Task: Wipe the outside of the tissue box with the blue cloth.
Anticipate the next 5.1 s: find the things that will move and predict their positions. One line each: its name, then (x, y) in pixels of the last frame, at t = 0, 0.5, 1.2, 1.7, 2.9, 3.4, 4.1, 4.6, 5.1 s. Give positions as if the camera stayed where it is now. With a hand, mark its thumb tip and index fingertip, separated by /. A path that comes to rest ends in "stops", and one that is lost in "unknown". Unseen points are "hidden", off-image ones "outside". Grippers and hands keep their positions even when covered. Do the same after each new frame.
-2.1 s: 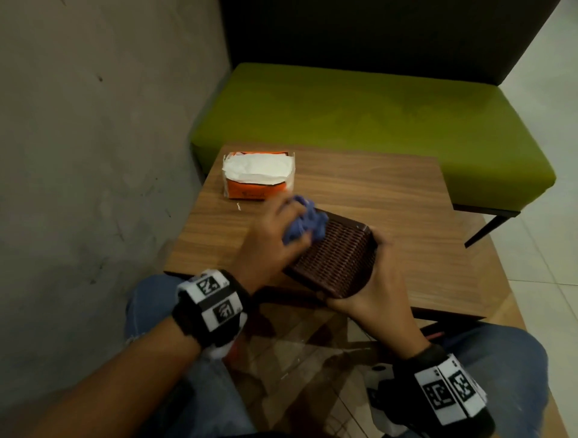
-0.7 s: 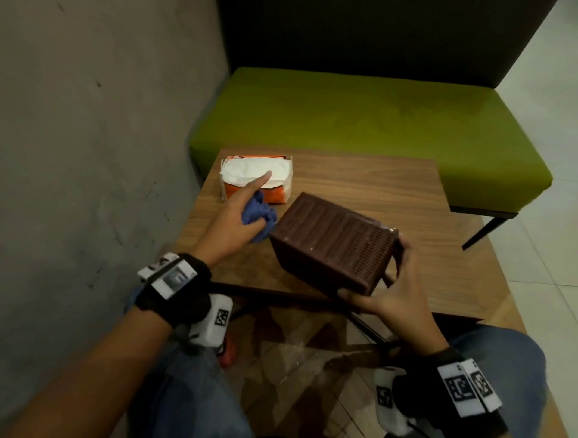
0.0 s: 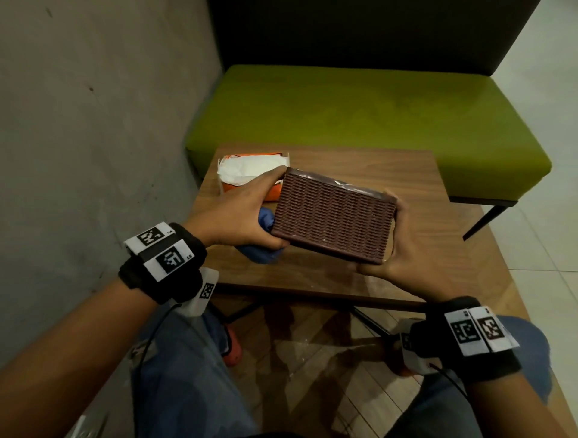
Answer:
brown woven tissue box: (334, 217) (325, 225) (330, 244) (336, 249) (324, 243) (333, 239) (332, 229) (318, 235) (267, 219)
blue cloth: (262, 242) (285, 241) (331, 197) (337, 212) (301, 201) (292, 259) (264, 271) (275, 251) (345, 226)
left hand: (289, 239)/(298, 172) (311, 256)/(327, 184) (334, 209)/(338, 194) (334, 221)/(343, 208) (297, 218)/(312, 205) (288, 273)/(302, 258) (296, 272)/(300, 191) (308, 263)/(314, 186) (373, 214)/(331, 209)
right hand: (346, 267)/(383, 189) (304, 253)/(351, 192) (307, 266)/(346, 209) (306, 268)/(343, 212) (316, 279)/(354, 209) (333, 280)/(366, 210) (339, 280)/(365, 197) (313, 268)/(351, 206) (309, 262)/(342, 208)

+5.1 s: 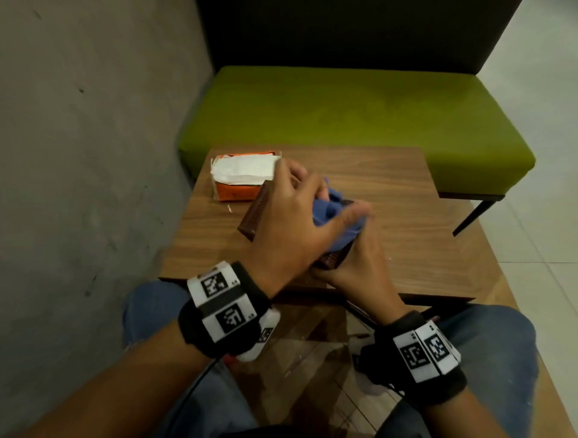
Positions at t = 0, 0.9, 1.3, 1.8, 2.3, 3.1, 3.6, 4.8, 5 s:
brown woven tissue box: (260, 215) (265, 208) (318, 246) (330, 258) (315, 215) (325, 232) (308, 236) (331, 239) (317, 237)
blue cloth: (336, 219) (333, 219) (308, 197) (331, 218) (326, 255) (274, 240) (274, 183) (258, 247) (281, 244)
left hand: (363, 206)/(323, 203) (340, 230)/(344, 206) (314, 202)/(310, 186) (332, 224)/(334, 206) (325, 266)/(332, 245) (283, 250)/(280, 234) (286, 182)/(274, 170) (283, 276)/(294, 199) (295, 271)/(306, 194)
right hand: (302, 256)/(333, 203) (298, 259)/(336, 214) (303, 266)/(338, 217) (307, 261)/(338, 217) (319, 260)/(359, 205) (327, 276)/(367, 211) (297, 264)/(335, 220) (355, 287)/(372, 205) (312, 283)/(353, 191)

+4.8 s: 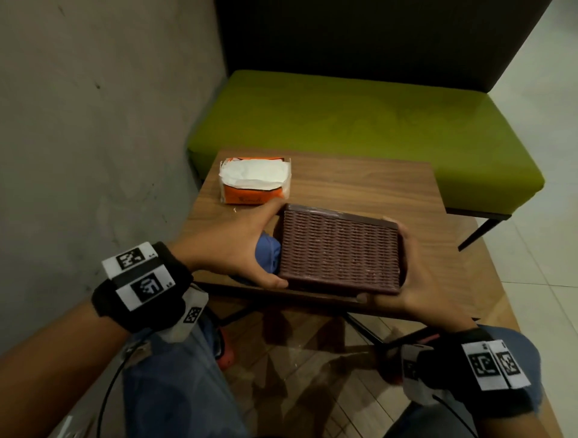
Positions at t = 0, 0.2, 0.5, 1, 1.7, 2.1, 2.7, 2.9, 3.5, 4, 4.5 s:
brown woven tissue box: (339, 250) (325, 247) (336, 239) (323, 249) (327, 244) (334, 252) (347, 231) (356, 218) (333, 258) (338, 241) (353, 223)
blue cloth: (266, 254) (288, 252) (295, 219) (305, 192) (267, 219) (317, 210) (284, 209) (290, 221) (260, 266) (276, 274) (291, 278)
left hand: (289, 285)/(304, 207) (301, 281)/(316, 204) (325, 228)/(318, 167) (316, 198)/(309, 192) (278, 216)/(268, 207) (325, 217)/(322, 198) (286, 200)/(285, 188) (292, 211)/(286, 200) (279, 213)/(284, 239) (299, 233)/(298, 250) (311, 249)/(304, 233)
right hand: (361, 300)/(381, 218) (316, 293)/(364, 204) (316, 265)/(362, 211) (311, 268)/(346, 223) (311, 283)/(367, 225) (309, 274)/(367, 227) (326, 264)/(396, 221) (332, 249)/(403, 213) (317, 293)/(338, 237) (330, 282)/(346, 231) (348, 260)/(350, 242)

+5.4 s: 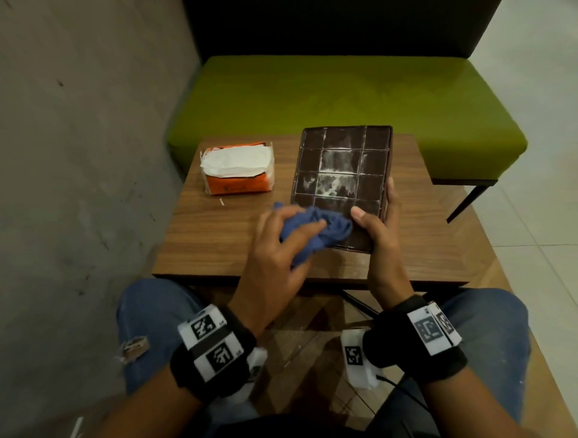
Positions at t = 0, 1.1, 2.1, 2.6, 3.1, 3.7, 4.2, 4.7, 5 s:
brown woven tissue box: (343, 185) (339, 195) (332, 201) (326, 212) (322, 191) (321, 218) (323, 212) (324, 221) (343, 205)
blue cloth: (314, 229) (320, 238) (337, 251) (262, 273) (299, 271) (299, 185) (323, 245) (310, 217) (278, 229)
left hand: (309, 250)/(317, 219) (322, 250)/(329, 227) (342, 262)/(346, 239) (273, 216)/(284, 233) (296, 212)/(306, 225) (307, 193)/(298, 168) (319, 260)/(324, 233) (309, 231)/(312, 210) (284, 241)/(284, 216)
right hand: (353, 213)/(384, 179) (348, 215)/(381, 190) (356, 221)/(374, 195) (367, 212)/(351, 191) (331, 230)/(353, 201) (332, 235)/(352, 210) (350, 225)/(367, 193) (350, 229)/(368, 196) (376, 219)/(400, 187)

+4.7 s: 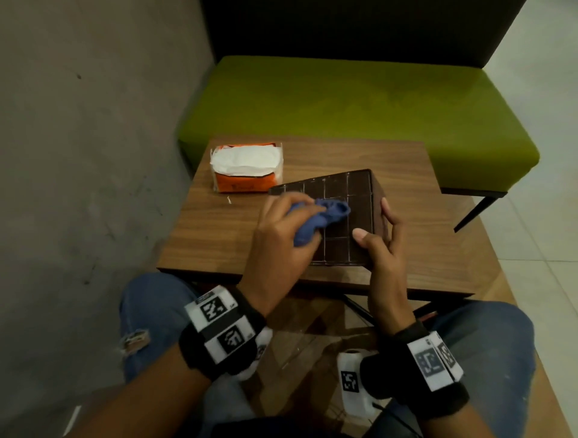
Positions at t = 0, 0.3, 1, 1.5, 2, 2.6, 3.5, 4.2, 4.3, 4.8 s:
brown woven tissue box: (332, 224) (352, 209) (334, 215) (342, 213) (346, 212) (336, 198) (351, 199) (361, 198) (362, 194) (350, 200)
blue cloth: (319, 219) (286, 229) (295, 200) (312, 240) (274, 269) (288, 281) (299, 216) (312, 236) (339, 267) (290, 223)
left hand: (317, 233)/(321, 213) (291, 242)/(293, 216) (295, 213)/(299, 192) (310, 252)/(314, 230) (286, 254)/(283, 264) (287, 226)/(309, 224) (296, 231)/(299, 207) (314, 256)/(318, 226) (336, 287)/(345, 258) (306, 233)/(311, 202)
right hand: (358, 233)/(378, 201) (385, 224)/(411, 194) (354, 231)/(384, 197) (376, 224)/(398, 196) (395, 217)/(401, 185) (353, 223)/(372, 192) (356, 219)/(401, 184) (363, 217)/(417, 193) (367, 209)/(415, 190) (354, 218)/(403, 185)

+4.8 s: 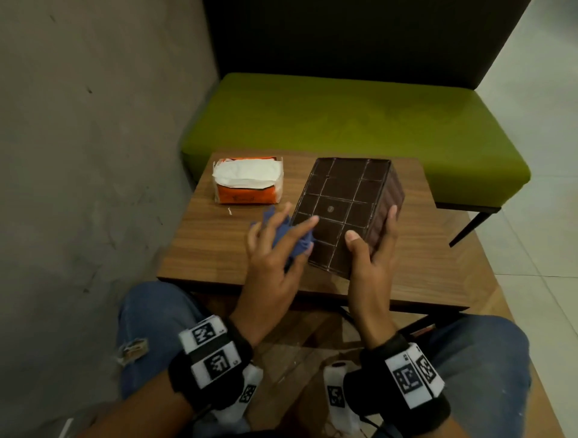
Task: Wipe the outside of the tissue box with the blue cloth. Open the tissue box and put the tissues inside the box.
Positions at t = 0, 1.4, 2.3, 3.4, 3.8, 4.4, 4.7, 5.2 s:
brown woven tissue box: (347, 213) (353, 209) (360, 217) (374, 222) (378, 237) (366, 235) stops
blue cloth: (289, 235) (330, 225) (324, 256) (309, 240) (284, 290) (282, 270) (279, 267) (246, 239)
left hand: (305, 245)/(309, 215) (336, 239)/(347, 203) (329, 271)/(334, 236) (315, 238)/(308, 217) (279, 273)/(284, 277) (264, 239)/(274, 243) (273, 253)/(270, 247) (219, 260)/(217, 247)
right hand: (350, 231)/(398, 200) (340, 243)/(383, 199) (365, 238)/(405, 212) (374, 254)/(419, 216) (373, 249)/(412, 261) (349, 254)/(367, 271) (300, 272)/(294, 285) (281, 212)/(281, 224)

